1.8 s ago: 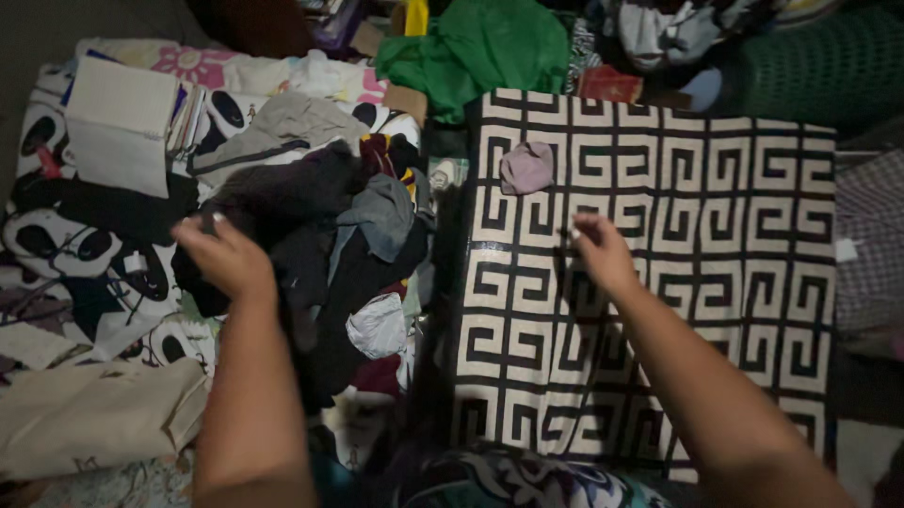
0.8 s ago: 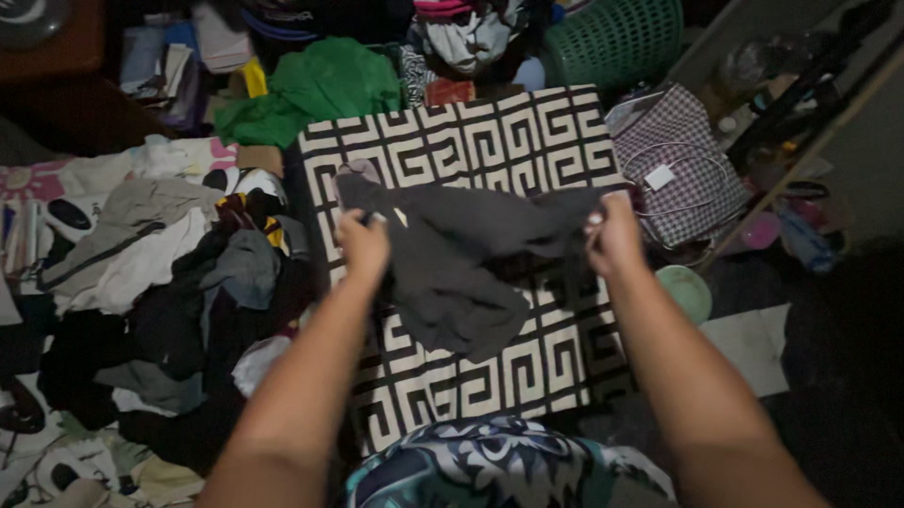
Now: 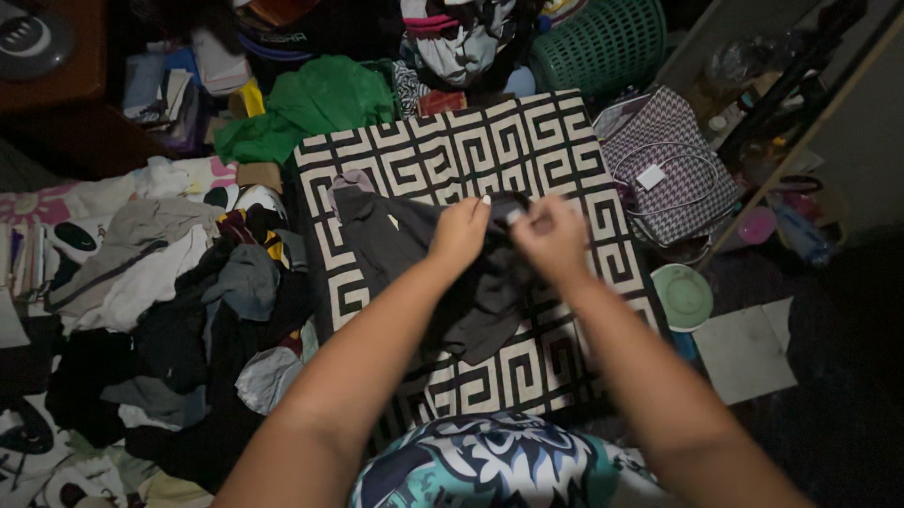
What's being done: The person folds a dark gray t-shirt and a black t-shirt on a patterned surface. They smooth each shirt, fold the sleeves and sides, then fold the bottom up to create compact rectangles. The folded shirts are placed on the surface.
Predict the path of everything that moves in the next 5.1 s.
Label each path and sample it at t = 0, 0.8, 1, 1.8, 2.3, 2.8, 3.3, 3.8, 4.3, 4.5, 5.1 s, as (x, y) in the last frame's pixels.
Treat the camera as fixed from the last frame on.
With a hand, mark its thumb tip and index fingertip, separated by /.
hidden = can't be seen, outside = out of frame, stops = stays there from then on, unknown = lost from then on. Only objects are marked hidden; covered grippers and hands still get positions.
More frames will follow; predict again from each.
dark gray t-shirt: (455, 275) (522, 295) (531, 282) (470, 233) (484, 215) (480, 242) (486, 256) (466, 248) (479, 230) (478, 244) (465, 251)
left hand: (488, 199)/(483, 206) (534, 381)/(563, 396) (476, 314)/(523, 311) (337, 200)/(310, 192) (472, 206)/(468, 192) (416, 161)/(427, 151) (469, 228)/(452, 188) (430, 166)/(452, 179) (489, 257)/(469, 234) (489, 248)/(462, 251) (364, 192)/(401, 191)
right hand: (522, 221)/(529, 223) (479, 202)/(469, 207) (480, 202)/(468, 207) (571, 189)/(531, 176) (497, 209)/(501, 190) (483, 236)/(489, 206) (516, 174)/(503, 182) (493, 223)/(496, 212) (519, 176)/(500, 172) (502, 167)/(489, 170) (534, 212)/(518, 208)

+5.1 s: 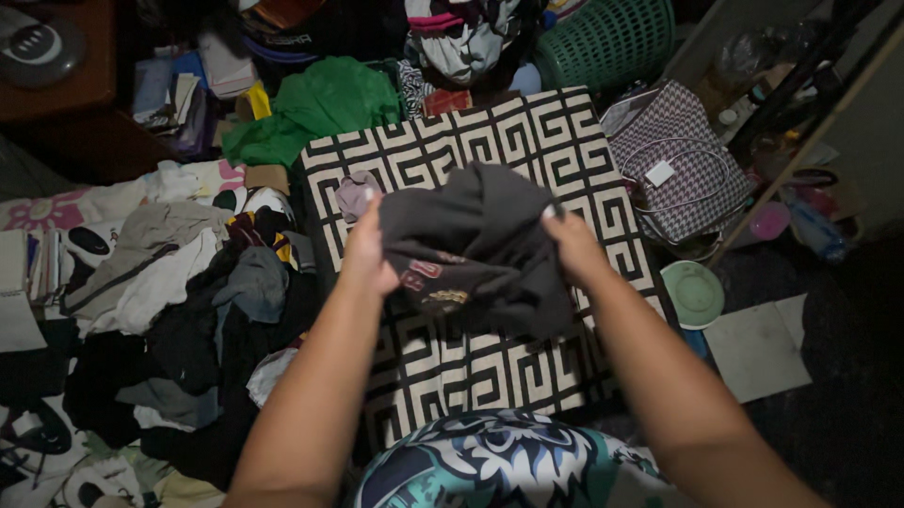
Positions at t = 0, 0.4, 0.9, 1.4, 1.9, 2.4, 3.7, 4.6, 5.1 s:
dark gray t-shirt: (477, 251) (500, 258) (466, 254) (471, 246) (485, 244) (491, 210) (498, 208) (481, 220) (605, 129)
left hand: (377, 192)/(414, 191) (494, 261)/(485, 247) (389, 187)/(441, 188) (457, 199)/(493, 215) (465, 209)/(494, 213) (468, 292)/(501, 227) (455, 202)/(502, 208) (396, 211)/(441, 201) (472, 239)/(457, 181)
right hand: (547, 212)/(531, 207) (554, 202)/(518, 206) (561, 219)/(576, 204) (468, 206)/(449, 211) (476, 213)/(453, 223) (596, 191)/(571, 135) (483, 259)/(475, 240) (521, 231)/(510, 231) unknown

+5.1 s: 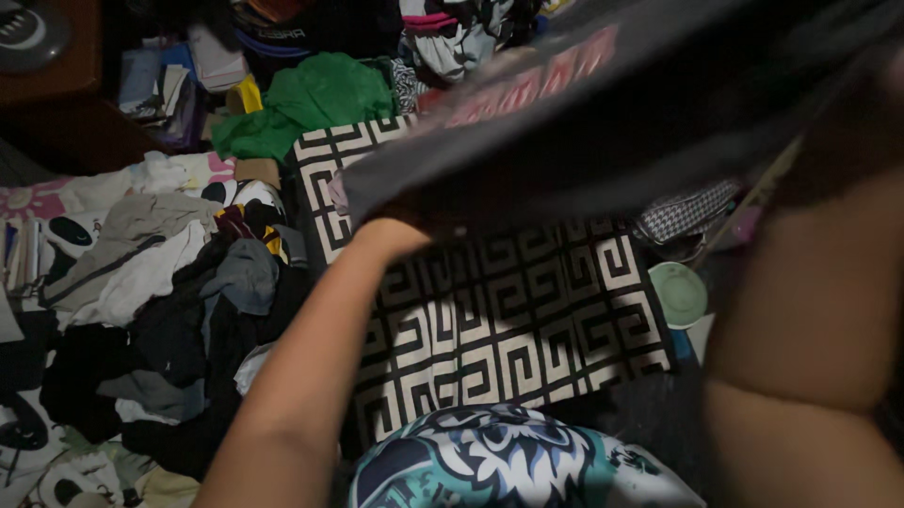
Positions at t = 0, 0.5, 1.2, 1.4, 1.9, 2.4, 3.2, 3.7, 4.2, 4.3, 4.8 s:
dark gray t-shirt: (593, 127) (499, 210) (486, 244) (491, 243) (487, 247) (473, 244) (477, 221) (493, 233) (493, 240) stops
left hand: (465, 235)/(450, 178) (430, 269)/(452, 270) (388, 305)/(399, 309) (374, 290)/(380, 292) (318, 272)/(327, 253) (434, 333)/(420, 342) (434, 273)/(416, 274) (405, 298)/(425, 291) (424, 308)/(440, 303) (418, 314)/(433, 307) (457, 332)/(451, 313)

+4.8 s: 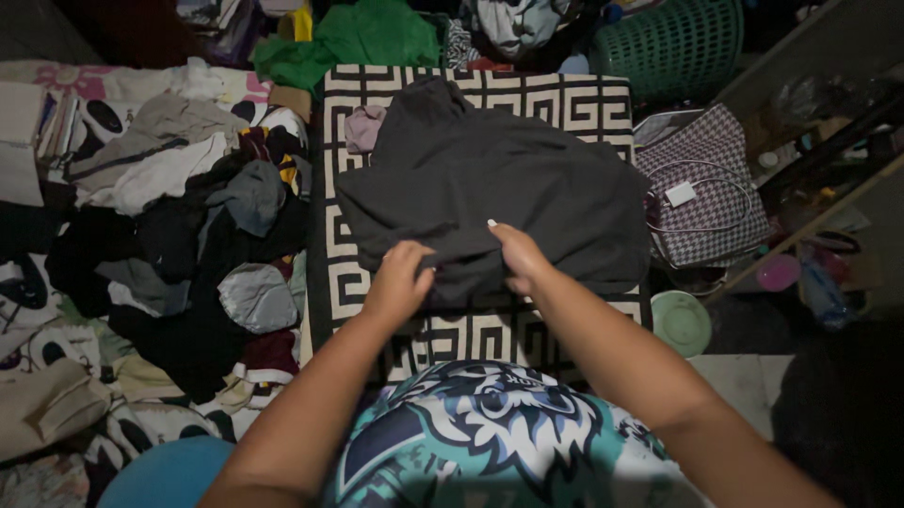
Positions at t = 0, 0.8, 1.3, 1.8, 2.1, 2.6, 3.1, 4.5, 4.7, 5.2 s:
dark gray t-shirt: (487, 198) (472, 186) (460, 184) (468, 181) (479, 184) (490, 197) (484, 193) (483, 197) (482, 195) (484, 188)
left hand: (430, 270)/(429, 252) (437, 254)/(441, 258) (423, 263)/(421, 242) (421, 252)/(437, 231) (415, 241)/(424, 234) (399, 271)/(420, 254) (373, 253)/(375, 236) (411, 275)/(371, 258) (411, 299)/(392, 275) (410, 274)/(408, 251)
right hand: (492, 225)/(479, 228) (437, 256)/(440, 234) (443, 260)/(443, 258) (447, 241)/(454, 232) (451, 247)/(458, 221) (497, 270)/(499, 258) (590, 267)/(599, 268) (597, 279)/(593, 275) (619, 262)/(617, 258) (731, 206)/(733, 209)

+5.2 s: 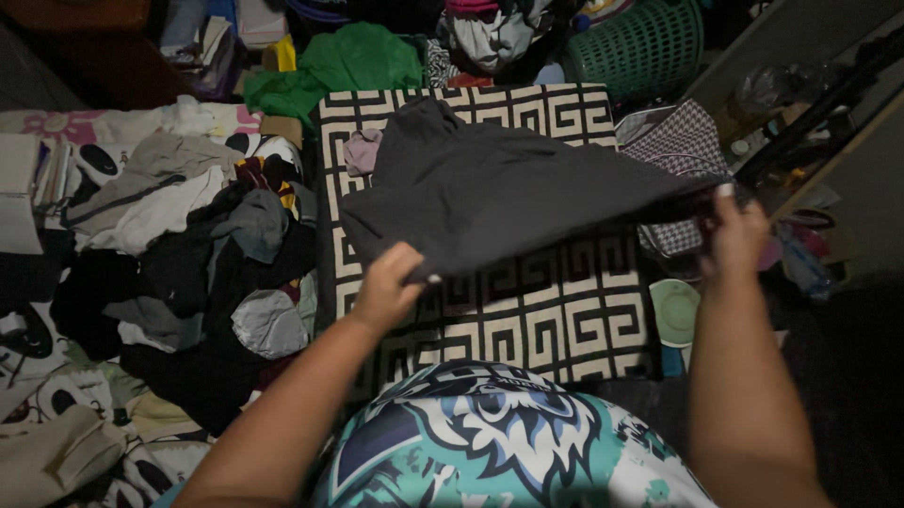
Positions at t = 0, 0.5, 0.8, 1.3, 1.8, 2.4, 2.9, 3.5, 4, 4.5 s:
dark gray t-shirt: (487, 195) (487, 197) (499, 122) (478, 225) (468, 222) (462, 225) (469, 236) (474, 222) (466, 211) (453, 220)
left hand: (427, 284)/(423, 262) (342, 227)/(340, 214) (263, 91)/(261, 63) (367, 337)/(372, 333) (332, 217)/(355, 219) (339, 285)/(340, 288) (371, 255)/(360, 268) (381, 211)/(365, 187) (432, 107)/(412, 91) (394, 107)/(399, 107)
right hand: (720, 189)/(722, 191) (709, 158)/(710, 148) (774, 49)/(791, 43) (704, 264)/(700, 268) (637, 223)/(637, 211) (630, 254)/(633, 233) (610, 262)/(621, 258) (605, 194)/(617, 181) (500, 129)/(501, 123) (444, 105)/(452, 106)

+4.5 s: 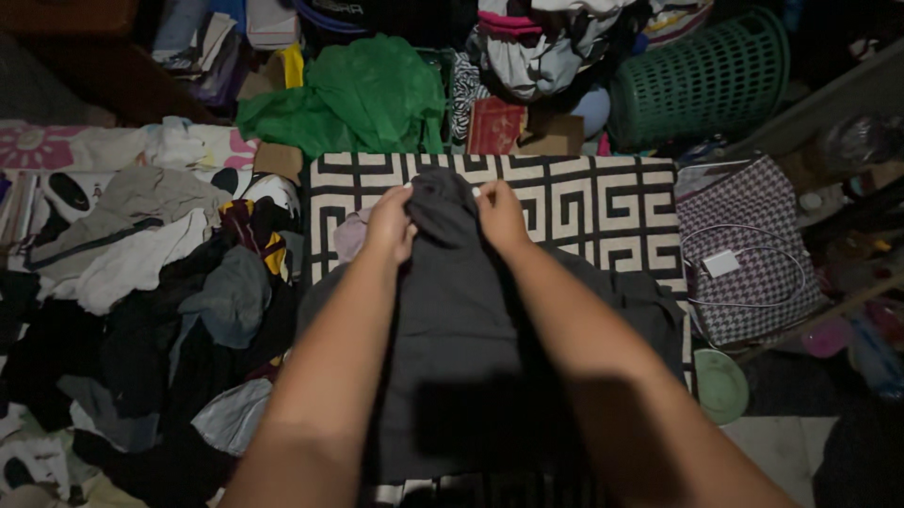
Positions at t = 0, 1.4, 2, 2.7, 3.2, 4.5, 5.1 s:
dark gray t-shirt: (473, 336) (471, 352) (467, 355) (469, 356) (463, 341) (502, 323) (512, 333)
left hand: (410, 191)/(417, 190) (414, 194)/(418, 202) (419, 224)/(416, 200) (400, 207)/(409, 180) (388, 181)/(396, 160) (384, 259)/(359, 235) (405, 161)/(397, 161)
right hand: (472, 193)/(481, 192) (430, 226)/(444, 218) (468, 222)/(462, 229) (446, 258)/(435, 227) (486, 177)/(491, 176) (684, 277)/(680, 293) (679, 270)/(684, 277)

